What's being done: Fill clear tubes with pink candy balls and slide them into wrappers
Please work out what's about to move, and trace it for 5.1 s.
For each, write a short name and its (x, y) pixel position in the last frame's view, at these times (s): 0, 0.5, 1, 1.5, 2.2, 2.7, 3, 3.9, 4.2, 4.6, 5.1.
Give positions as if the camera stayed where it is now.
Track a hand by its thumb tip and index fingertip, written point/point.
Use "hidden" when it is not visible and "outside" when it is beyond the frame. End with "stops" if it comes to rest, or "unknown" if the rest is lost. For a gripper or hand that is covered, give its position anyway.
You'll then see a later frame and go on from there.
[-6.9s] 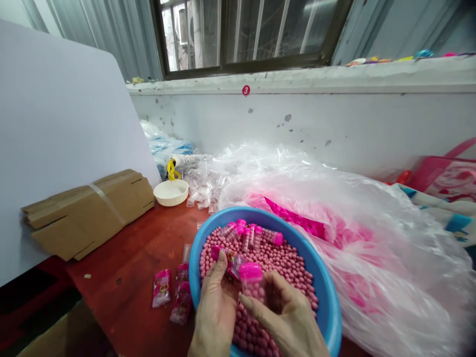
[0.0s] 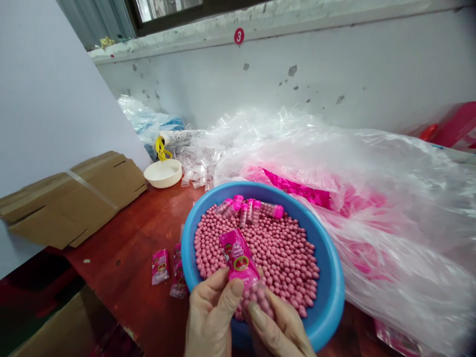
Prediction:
pink printed wrapper sleeve: (238, 257) (233, 258) (232, 259) (234, 266) (231, 267) (228, 271) (227, 279) (235, 253) (230, 242) (233, 246) (243, 246)
clear candy tube with pink cap: (254, 296) (250, 298) (246, 291) (249, 307) (251, 308) (248, 310) (248, 311) (245, 290) (243, 277) (247, 282) (252, 286)
left hand: (242, 277)/(236, 270) (234, 275)/(231, 269) (235, 277)/(226, 262) (212, 249)/(217, 237) (201, 236)/(205, 252) (231, 269)/(231, 270) (228, 261)/(228, 285) (239, 265)/(237, 260) (234, 251)/(237, 247) (238, 257)/(239, 255) (252, 268)/(264, 257)

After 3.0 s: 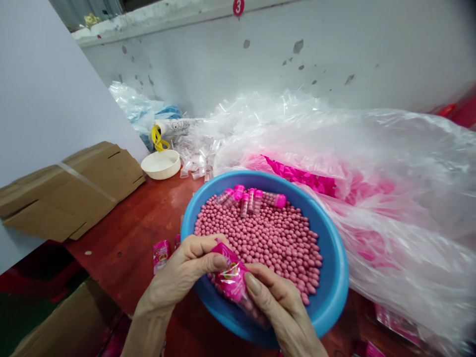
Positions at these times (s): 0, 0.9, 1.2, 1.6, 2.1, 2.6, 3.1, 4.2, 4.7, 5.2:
pink printed wrapper sleeve: (228, 271) (236, 243) (230, 233) (234, 237) (245, 237) (282, 245) (289, 249) (281, 230) (289, 237) (299, 250)
clear candy tube with pink cap: (251, 302) (247, 281) (245, 267) (249, 272) (254, 277) (257, 270) (259, 273) (255, 261) (258, 262) (263, 272)
left hand: (229, 253)/(229, 276) (241, 256)/(239, 251) (235, 242)/(239, 238) (239, 248)/(241, 246) (255, 259)/(267, 248) (267, 267)/(274, 271) (275, 278)/(281, 283) (262, 258)/(265, 272) (269, 267)/(267, 280) (280, 276)/(286, 274)
right hand: (244, 271)/(229, 281) (236, 287)/(245, 249) (243, 283)/(238, 269) (245, 282)/(240, 269) (250, 281)/(241, 262) (270, 263)/(273, 251) (263, 261)/(268, 252) (272, 253)/(267, 261) (272, 259)/(265, 263) (262, 254)/(260, 262)

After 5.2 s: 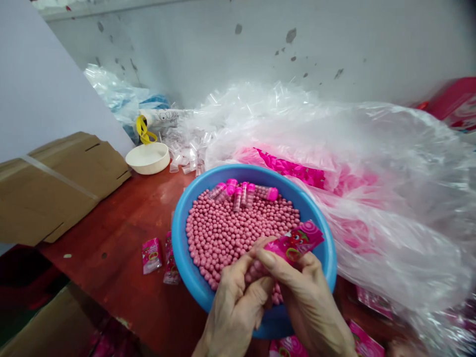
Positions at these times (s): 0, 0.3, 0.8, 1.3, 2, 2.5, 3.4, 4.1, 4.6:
pink printed wrapper sleeve: (295, 243) (287, 238) (274, 233) (249, 213) (250, 238) (249, 247) (244, 260) (246, 252) (244, 254)
clear candy tube with pink cap: (259, 267) (257, 267) (254, 265) (244, 249) (258, 279) (266, 287) (269, 297) (267, 291) (260, 294)
left hand: (276, 269)/(281, 267) (275, 269)/(277, 276) (272, 266)/(271, 283) (243, 242)/(248, 247) (251, 243)/(262, 244) (239, 253)/(235, 223) (251, 277)/(250, 276) (239, 255)/(232, 224) (264, 273)/(264, 258)
right hand: (258, 249)/(255, 257) (253, 244)/(248, 242) (247, 238)/(248, 253) (243, 264)/(247, 238) (251, 291)/(249, 259) (266, 288)/(251, 286) (260, 292)/(244, 300) (252, 278)/(254, 305) (269, 282)/(245, 280)

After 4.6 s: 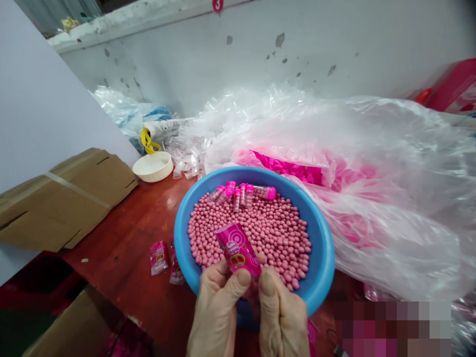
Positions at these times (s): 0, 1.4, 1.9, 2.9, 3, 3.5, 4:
pink printed wrapper sleeve: (237, 251) (225, 232) (222, 233) (229, 230) (230, 231) (234, 232) (230, 239)
clear candy tube with pink cap: (252, 287) (237, 270) (238, 271) (238, 274) (238, 274) (244, 276) (238, 278)
left hand: (253, 267)/(256, 253) (225, 241)/(242, 240) (229, 242)/(245, 241) (236, 258)/(244, 270) (235, 257)/(246, 273) (240, 258)/(251, 266) (235, 265)/(240, 253)
right hand: (261, 275)/(241, 276) (243, 284)/(244, 253) (232, 287)/(230, 268) (245, 259)/(242, 247) (243, 258)/(244, 252) (243, 253)/(240, 247) (240, 262)/(229, 255)

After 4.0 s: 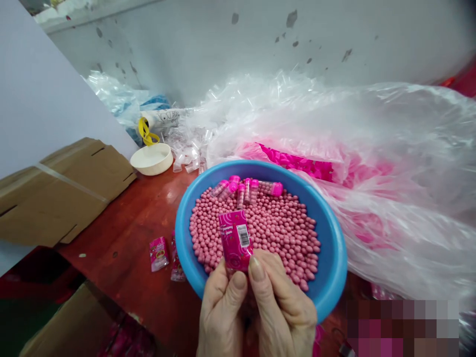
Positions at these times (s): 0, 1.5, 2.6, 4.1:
pink printed wrapper sleeve: (236, 239) (256, 230) (240, 220) (240, 236)
clear candy tube with pink cap: (246, 283) (257, 277) (246, 261) (262, 275)
left hand: (242, 267)/(246, 253) (253, 256)/(259, 267) (233, 242)/(250, 253) (253, 254)/(263, 252)
right hand: (248, 265)/(236, 257) (266, 242)/(260, 243) (246, 262)/(246, 235) (249, 280)/(241, 274)

